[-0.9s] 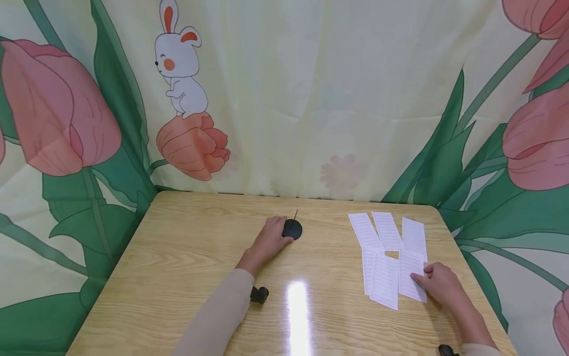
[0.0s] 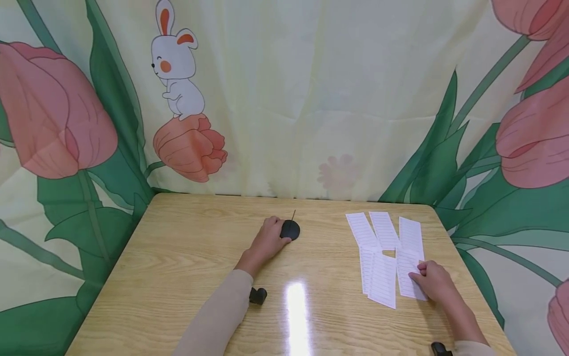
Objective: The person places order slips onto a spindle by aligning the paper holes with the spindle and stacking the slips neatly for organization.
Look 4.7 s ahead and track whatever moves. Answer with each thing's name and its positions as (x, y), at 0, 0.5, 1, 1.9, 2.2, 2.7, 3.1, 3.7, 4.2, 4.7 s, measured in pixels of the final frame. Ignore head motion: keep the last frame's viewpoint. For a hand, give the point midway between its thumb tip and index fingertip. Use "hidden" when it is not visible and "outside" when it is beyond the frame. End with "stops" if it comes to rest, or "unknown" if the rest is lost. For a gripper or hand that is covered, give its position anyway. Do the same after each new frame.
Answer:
white lined order slip: (410, 274) (410, 274) (411, 269) (410, 258) (403, 251) (397, 240) (386, 232) (366, 223) (346, 219) (334, 217)
left hand: (291, 231) (291, 231) (291, 231) (290, 230) (289, 228) (286, 225) (287, 219) (296, 210) (304, 207) (309, 205)
right hand: (420, 274) (420, 270) (426, 265) (426, 256) (418, 249) (411, 237) (400, 227) (378, 217) (358, 213) (346, 211)

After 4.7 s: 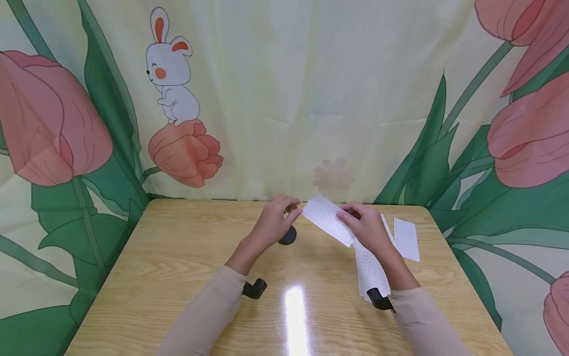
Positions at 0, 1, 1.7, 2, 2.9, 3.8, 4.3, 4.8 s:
white lined order slip: (329, 220) (318, 216) (316, 213) (316, 213) (315, 213) (313, 217) (311, 219) (309, 227)
left hand: (304, 208) (296, 207) (295, 206) (295, 207) (294, 208) (293, 210) (292, 212) (291, 217)
right hand: (341, 213) (333, 214) (330, 210) (331, 209) (330, 212) (327, 216) (326, 220) (323, 228)

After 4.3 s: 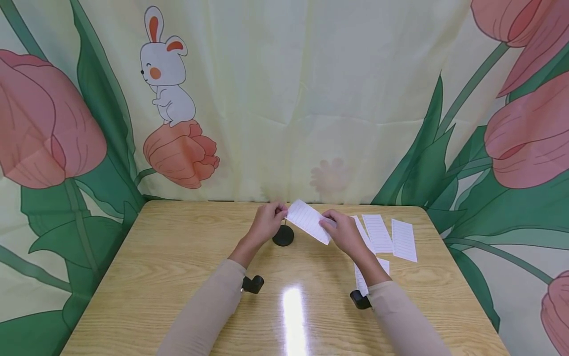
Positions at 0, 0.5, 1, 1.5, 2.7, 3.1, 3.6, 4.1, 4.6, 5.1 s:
white lined order slip: (309, 221) (307, 228) (304, 236) (303, 241) (302, 246) stops
left hand: (289, 213) (288, 218) (288, 223) (287, 228) (286, 230) (283, 228) (284, 231) (285, 236) stops
right hand: (323, 221) (321, 230) (318, 238) (318, 245) (324, 251) (338, 246) (364, 241) (392, 240) (416, 243) (421, 250)

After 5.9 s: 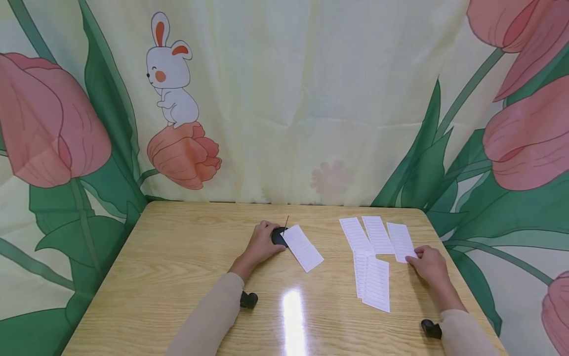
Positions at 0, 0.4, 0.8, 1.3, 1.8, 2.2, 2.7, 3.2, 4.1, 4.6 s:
white lined order slip: (402, 242) (402, 243) (408, 241) (407, 241) (407, 236) (405, 232) (395, 223) (385, 216) (362, 209) (351, 207)
left hand: (286, 237) (286, 238) (286, 237) (286, 237) (286, 238) (286, 237) (286, 238) (286, 237) (285, 233) (282, 223)
right hand: (419, 256) (419, 257) (420, 257) (424, 254) (425, 248) (424, 244) (414, 237) (402, 230) (380, 219) (371, 218)

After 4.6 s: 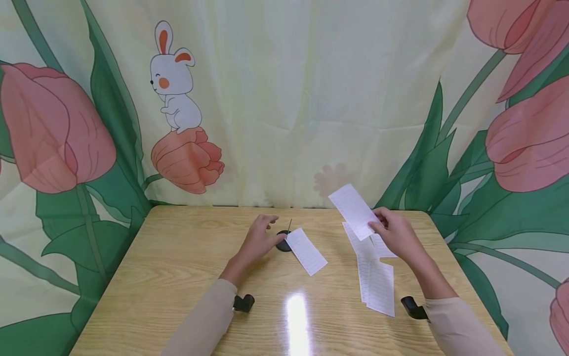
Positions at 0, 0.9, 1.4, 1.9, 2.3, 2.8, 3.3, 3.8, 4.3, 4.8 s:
white lined order slip: (354, 211) (331, 213) (321, 218) (315, 222) (315, 222) (315, 223) (315, 224) (315, 226) (314, 228) (312, 234)
left hand: (285, 227) (297, 206) (300, 205) (297, 209) (296, 211) (296, 213) (296, 215) (296, 215) (296, 216) (294, 221)
right hand: (374, 221) (351, 221) (339, 225) (333, 228) (333, 227) (333, 227) (333, 228) (332, 229) (331, 232) (329, 239)

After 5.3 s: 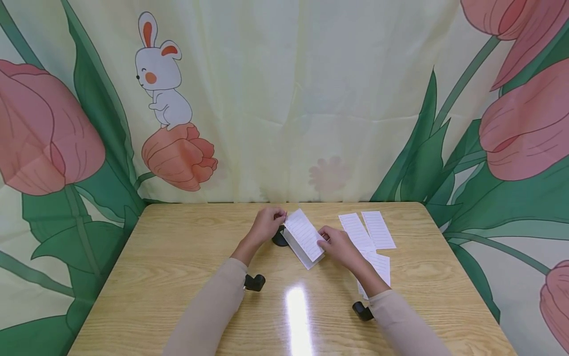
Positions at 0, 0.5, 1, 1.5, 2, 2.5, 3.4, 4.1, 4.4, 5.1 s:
left hand: (289, 219) (288, 224) (287, 227) (287, 229) (287, 230) (285, 230) (284, 234) stops
right hand: (320, 241) (317, 248) (317, 249) (317, 249) (318, 250) (329, 247) (369, 238) (392, 236) stops

